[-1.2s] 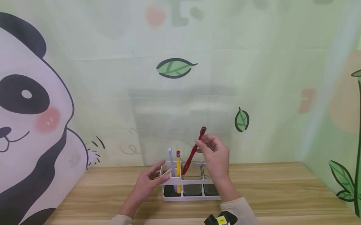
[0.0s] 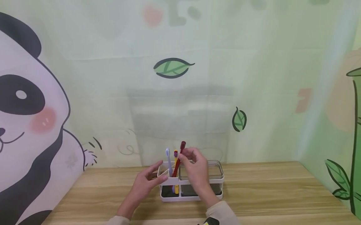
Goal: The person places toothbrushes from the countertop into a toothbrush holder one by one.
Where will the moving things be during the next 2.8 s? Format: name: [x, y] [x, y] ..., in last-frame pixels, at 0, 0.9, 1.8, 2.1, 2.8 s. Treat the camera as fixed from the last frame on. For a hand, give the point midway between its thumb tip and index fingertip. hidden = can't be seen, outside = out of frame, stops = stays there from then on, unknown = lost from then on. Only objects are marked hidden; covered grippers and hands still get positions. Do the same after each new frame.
right hand: [178, 150] [176, 157] stops

